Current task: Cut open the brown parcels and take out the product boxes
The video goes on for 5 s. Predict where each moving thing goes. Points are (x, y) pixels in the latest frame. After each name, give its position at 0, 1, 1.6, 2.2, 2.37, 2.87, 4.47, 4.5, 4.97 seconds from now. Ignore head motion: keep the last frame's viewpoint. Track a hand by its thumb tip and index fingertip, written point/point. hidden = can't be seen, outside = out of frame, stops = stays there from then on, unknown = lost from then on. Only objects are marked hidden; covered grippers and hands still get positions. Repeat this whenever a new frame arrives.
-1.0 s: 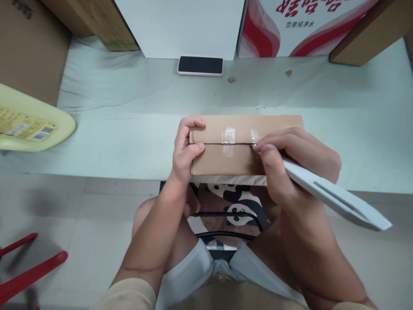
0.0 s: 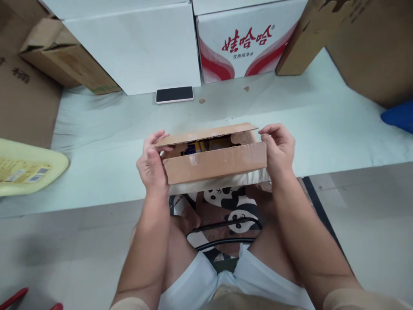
brown cardboard parcel: (213, 155) (219, 155) (216, 158) (215, 158) (214, 157) (216, 159) (107, 117) (107, 118) (108, 127)
tall yellow COME ON box: (203, 147) (203, 147) (206, 159) (203, 163) (195, 165) (157, 180) (238, 153) (229, 156) (209, 153)
left hand: (147, 148)/(170, 152) (142, 184)/(166, 173) (150, 189)/(167, 178) (163, 176)/(170, 176) (164, 177)/(172, 175) (165, 176)/(172, 176) (119, 150)/(87, 146) (119, 150)/(85, 145) (198, 170)/(186, 149)
right hand: (260, 137)/(253, 134) (273, 153)/(268, 159) (213, 166)/(231, 161) (200, 164)/(205, 153) (198, 160)/(205, 153) (147, 184)/(175, 156) (249, 161)/(282, 145) (241, 162)/(269, 145) (223, 167)/(241, 133)

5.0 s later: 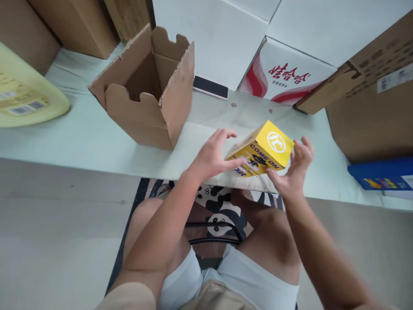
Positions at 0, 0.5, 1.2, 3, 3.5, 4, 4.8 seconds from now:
brown cardboard parcel: (148, 90) (148, 90) (148, 90) (148, 90) (148, 90) (186, 97) (339, 142)
tall yellow COME ON box: (261, 152) (265, 147) outside hidden (305, 100) stops
left hand: (246, 164)/(238, 142) (248, 165)/(240, 143) (316, 4)/outside (236, 158)/(238, 150) (239, 158)/(239, 161) unknown
right hand: (261, 168)/(285, 145) (249, 168)/(254, 149) (349, 19)/outside unknown

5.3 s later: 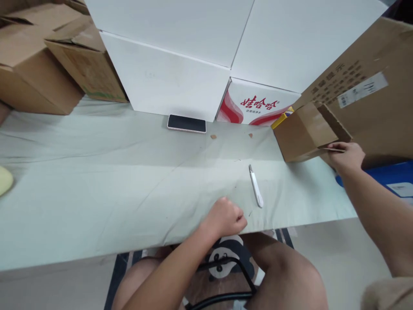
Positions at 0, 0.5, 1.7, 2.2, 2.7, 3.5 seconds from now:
brown cardboard parcel: (308, 133) (297, 113) hidden (290, 122) stops
brown cardboard parcel: (35, 76) (35, 76) (29, 78) (54, 114) (238, 177) (253, 197)
right hand: (327, 152)/(329, 149) (307, 116)/(316, 109) (0, 103)/outside (93, 144)/(73, 126) (257, 195)/(252, 182) (286, 202)/(282, 201)

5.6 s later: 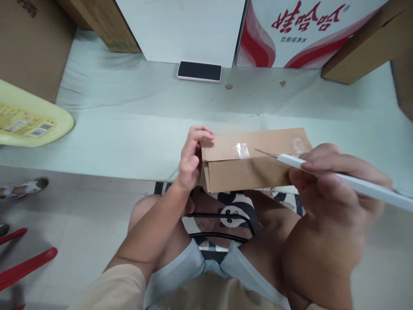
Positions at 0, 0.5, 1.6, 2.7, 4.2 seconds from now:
white utility knife: hidden (321, 184) (326, 185) (327, 189) (325, 159)
brown cardboard parcel: (255, 160) (253, 161) (253, 160) (253, 161) (231, 147)
left hand: (202, 162)/(214, 144) (221, 169)/(216, 148) (221, 168)/(213, 149) (221, 169)/(216, 148) (180, 123)/(163, 130)

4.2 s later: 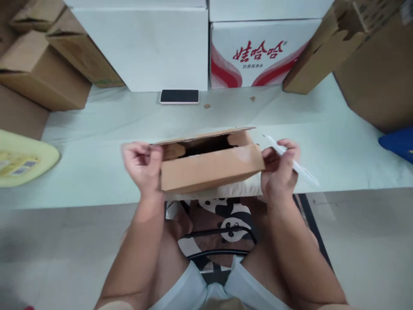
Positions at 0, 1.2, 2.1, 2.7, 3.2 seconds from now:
white utility knife: (290, 160) (255, 143) stops
brown cardboard parcel: (208, 162) (203, 171) (214, 179) (242, 134) (283, 118)
flat yellow cartoon snack box: hidden (216, 184) (225, 178) (106, 47) (209, 215)
left hand: (160, 147)/(147, 154) (126, 168)/(127, 163) (224, 188)/(227, 173) (95, 78)/(99, 85) (215, 206)/(212, 191)
right hand: (288, 150)/(274, 147) (269, 206)/(237, 186) (275, 226)/(254, 198) (257, 163)/(273, 152) (235, 210)/(240, 174)

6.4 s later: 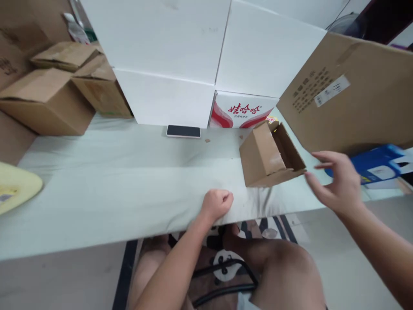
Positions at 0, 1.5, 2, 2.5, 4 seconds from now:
brown cardboard parcel: (270, 155) (292, 126) (282, 113) (267, 119) (267, 119)
brown cardboard parcel: (48, 103) (48, 103) (48, 103) (48, 103) (221, 170)
left hand: (230, 193)/(222, 202) (236, 196)/(227, 204) (235, 198)/(227, 204) (225, 194)/(216, 204) (148, 175)/(148, 166)
right hand: (304, 166)/(310, 151) (307, 138)/(311, 135) (286, 119)/(302, 105) (235, 141)/(232, 133) (245, 174)/(242, 166)

